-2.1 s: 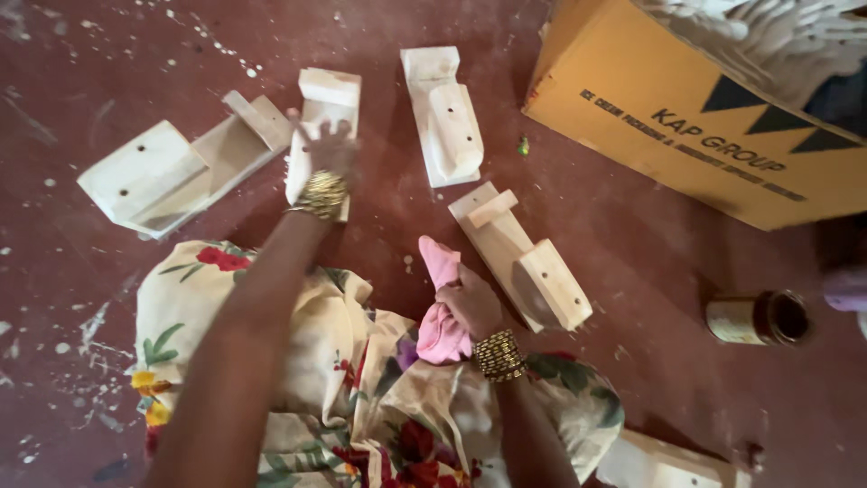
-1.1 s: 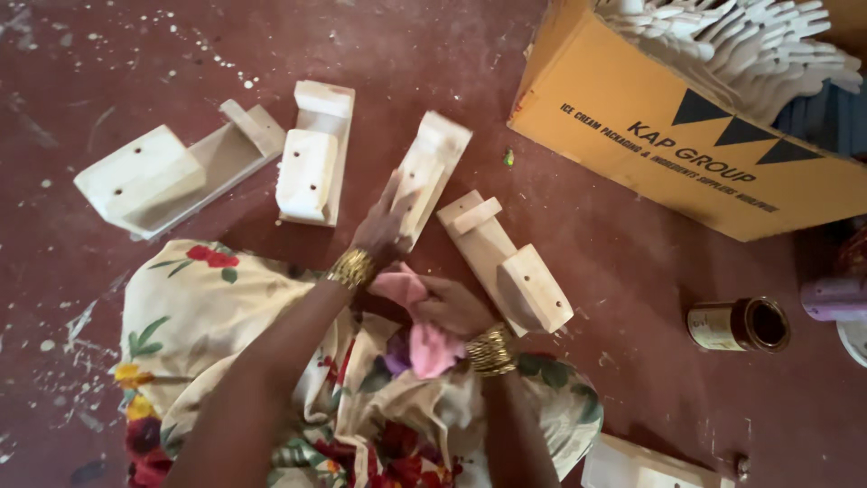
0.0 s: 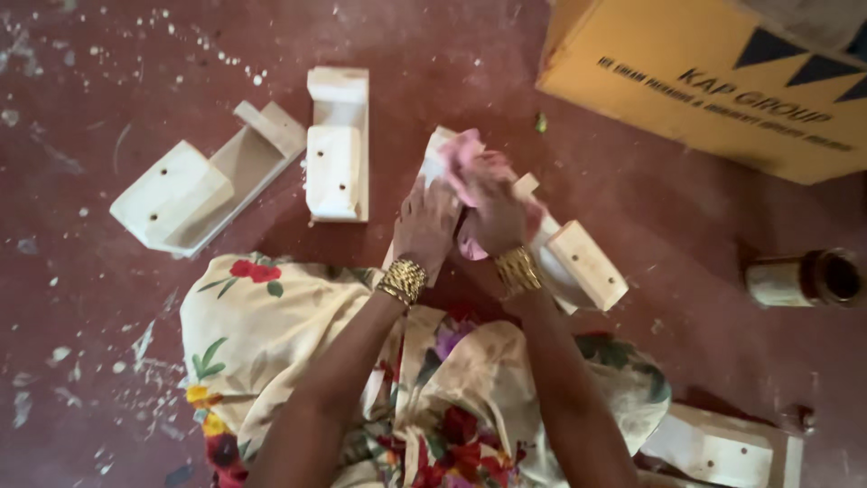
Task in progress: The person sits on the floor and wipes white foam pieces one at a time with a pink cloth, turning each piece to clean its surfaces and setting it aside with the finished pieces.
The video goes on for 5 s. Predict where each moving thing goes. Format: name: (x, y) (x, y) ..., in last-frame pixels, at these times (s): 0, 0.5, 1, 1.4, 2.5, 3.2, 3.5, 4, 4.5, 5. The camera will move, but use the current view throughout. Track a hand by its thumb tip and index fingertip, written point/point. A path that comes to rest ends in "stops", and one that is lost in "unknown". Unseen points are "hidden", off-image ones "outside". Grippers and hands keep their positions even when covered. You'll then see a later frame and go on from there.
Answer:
pink cloth: (474, 176) (499, 255) (444, 270) (385, 236) (423, 233) (446, 283) (398, 249) (426, 222) (386, 252) (409, 196)
white foam bracket piece: (428, 190) (437, 196) (432, 200) (432, 200) (419, 212) (423, 210) (445, 249) stops
left hand: (453, 213)/(435, 179) (458, 205)/(436, 170) (388, 230)/(383, 221) (389, 212)/(397, 197) (434, 250)/(419, 222) (449, 293)/(450, 282) (403, 247)/(401, 224) (432, 247)/(436, 213) (394, 237)/(393, 227) (419, 212)/(403, 171)
right hand: (471, 202)/(462, 169) (450, 254)/(452, 232) (456, 287)/(446, 266) (416, 220)/(414, 206) (439, 218)/(446, 187) (440, 237)/(452, 185) (464, 272)/(466, 230) (452, 276)/(463, 238) (458, 274)/(458, 230) (459, 277)/(456, 234)

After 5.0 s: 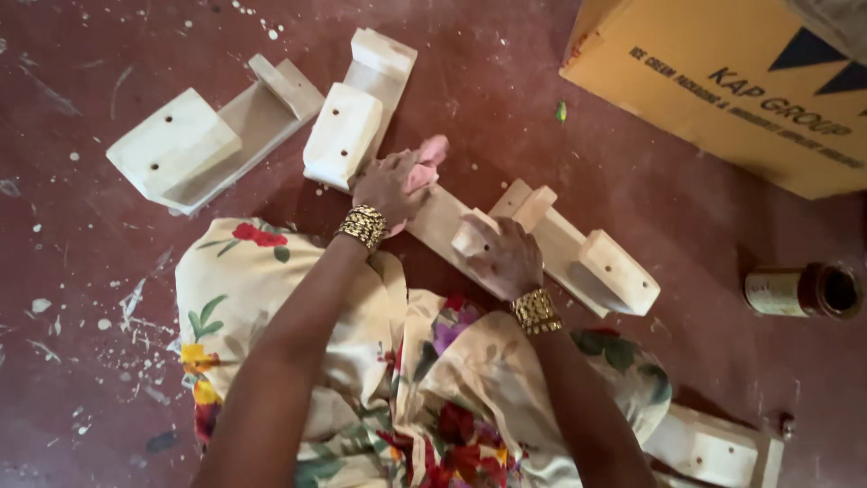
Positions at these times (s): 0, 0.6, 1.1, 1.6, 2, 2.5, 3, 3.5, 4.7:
pink cloth: (421, 174) (389, 230) (436, 179) (423, 212) (376, 258) (544, 200) (456, 240) (471, 208) (432, 173)
white foam bracket piece: (457, 230) (455, 242) (448, 235) (448, 233) (462, 201) (465, 204) (459, 194) (451, 191) (448, 188)
left hand: (430, 191)/(417, 147) (400, 240)/(384, 208) (454, 217)/(445, 185) (419, 260)/(406, 249) (369, 242)/(376, 229) (482, 199)/(489, 172) (457, 206)/(452, 172) (455, 203)/(434, 154) (457, 251)/(417, 191)
right hand: (467, 260)/(467, 216) (455, 254)/(459, 211) (454, 253)/(460, 209) (453, 250)/(456, 202) (464, 198)/(484, 162) (533, 208)/(537, 182) (449, 231)/(477, 180) (448, 228)/(481, 174) (435, 195)/(443, 162)

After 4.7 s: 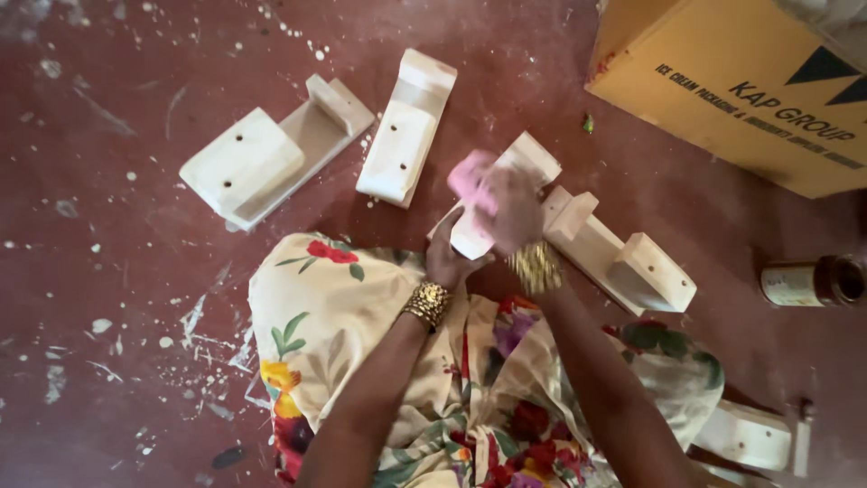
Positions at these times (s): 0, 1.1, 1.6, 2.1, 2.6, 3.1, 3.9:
pink cloth: (475, 184) (537, 159) (536, 274) (533, 173) (537, 137) (446, 226) (495, 212)
white foam bracket piece: (490, 198) (494, 204) (501, 196) (495, 200) (505, 204) (516, 194) (515, 191)
left hand: (494, 258)/(454, 202) (493, 255)/(462, 209) (499, 245)/(462, 195) (492, 248)/(444, 210) (486, 261)/(447, 229) (478, 241)/(454, 232) (512, 229)/(510, 187)
right hand: (479, 205)/(486, 174) (497, 190)/(506, 143) (488, 261)/(492, 236) (516, 164)/(526, 145) (495, 156)/(506, 154) (418, 223)/(412, 223) (510, 237)/(524, 194)

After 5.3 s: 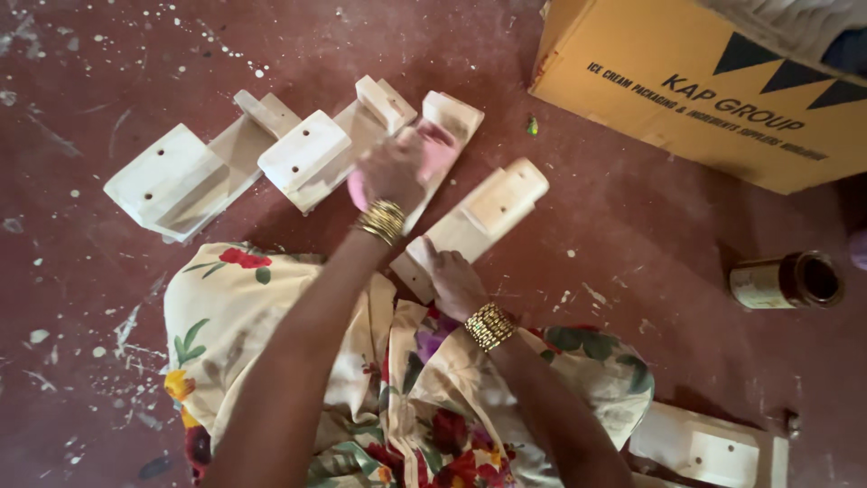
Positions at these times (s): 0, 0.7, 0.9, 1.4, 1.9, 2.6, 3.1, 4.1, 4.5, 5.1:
pink cloth: (406, 165) (460, 198) (476, 210) (442, 225) (391, 251) (513, 224) (479, 174) (507, 205) (464, 276) (417, 230)
white foam bracket piece: (473, 228) (476, 201) (464, 221) (463, 208) (463, 211) (488, 225) (479, 235) (462, 231) (466, 227) (466, 223)
left hand: (422, 173)/(409, 136) (463, 203)/(453, 178) (442, 199)/(448, 194) (431, 276)/(402, 224) (365, 224)/(386, 223) (486, 284)/(481, 257) (480, 302)/(478, 279) (490, 204)/(465, 160) (489, 195)/(464, 158) (419, 232)/(425, 227)
right hand: (441, 283)/(430, 235) (443, 252)/(470, 192) (468, 235)/(479, 190) (456, 249)/(446, 223) (413, 273)/(409, 257) (524, 249)/(513, 219) (480, 198)/(471, 175) (490, 206)/(506, 174) (470, 285)/(454, 278) (447, 223)/(485, 189)

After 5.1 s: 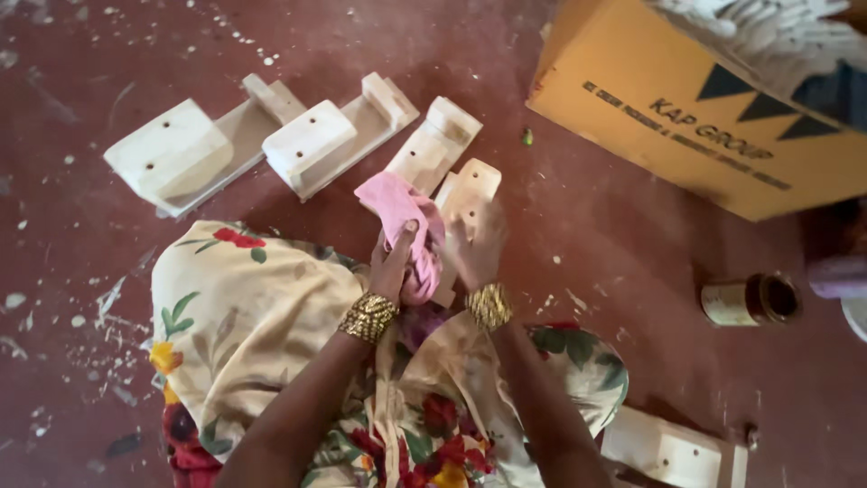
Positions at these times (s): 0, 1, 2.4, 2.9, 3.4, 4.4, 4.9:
pink cloth: (410, 228) (471, 186) (458, 254) (438, 280) (369, 230) (469, 224) (506, 201)
white foam bracket piece: (458, 224) (488, 243) (486, 239) (485, 235) (495, 209) (484, 237) (480, 233)
left hand: (412, 229)/(418, 226) (461, 221)/(453, 187) (466, 236)/(467, 228) (439, 266)/(449, 248) (362, 208)/(366, 190) (440, 228)/(448, 210) (466, 261)/(455, 213)
right hand: (440, 223)/(479, 194) (486, 200)/(497, 176) (478, 202)/(499, 175) (463, 212)/(480, 163) (476, 232)/(467, 174) (458, 259)/(472, 204) (495, 220)/(477, 196)

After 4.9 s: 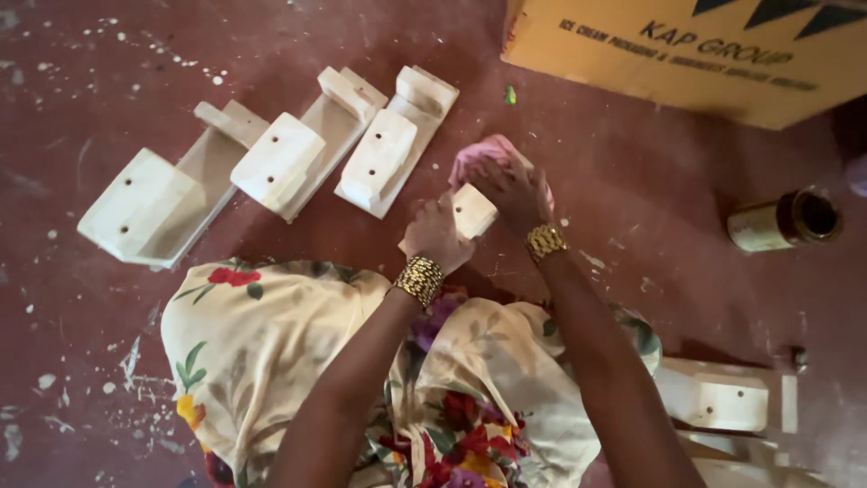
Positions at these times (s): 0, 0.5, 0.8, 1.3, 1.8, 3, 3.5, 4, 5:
pink cloth: (497, 165) (511, 254) (463, 228) (420, 218) (445, 203) (480, 265) (482, 234) (460, 219) (473, 171)
white foam bracket piece: (396, 141) (396, 141) (396, 141) (396, 141) (396, 141) (396, 141) (396, 141) (396, 141) (403, 77)
white foam bracket piece: (477, 206) (477, 192) (474, 194) (475, 194) (473, 201) (468, 201) (459, 187) (436, 180) (450, 107)
left hand: (467, 238)/(446, 191) (470, 232)/(447, 188) (463, 252)/(450, 202) (446, 254)/(400, 196) (451, 257)/(401, 195) (452, 260)/(422, 203) (436, 248)/(416, 190) (386, 195)/(350, 163) (402, 121)/(356, 123)
right hand: (490, 189)/(466, 167) (500, 254)/(497, 244) (472, 247)/(468, 231) (430, 257)/(418, 227) (486, 198)/(509, 184) (495, 254)/(485, 252) (461, 228)/(468, 213) (456, 212)/(462, 198) (445, 177)/(465, 136)

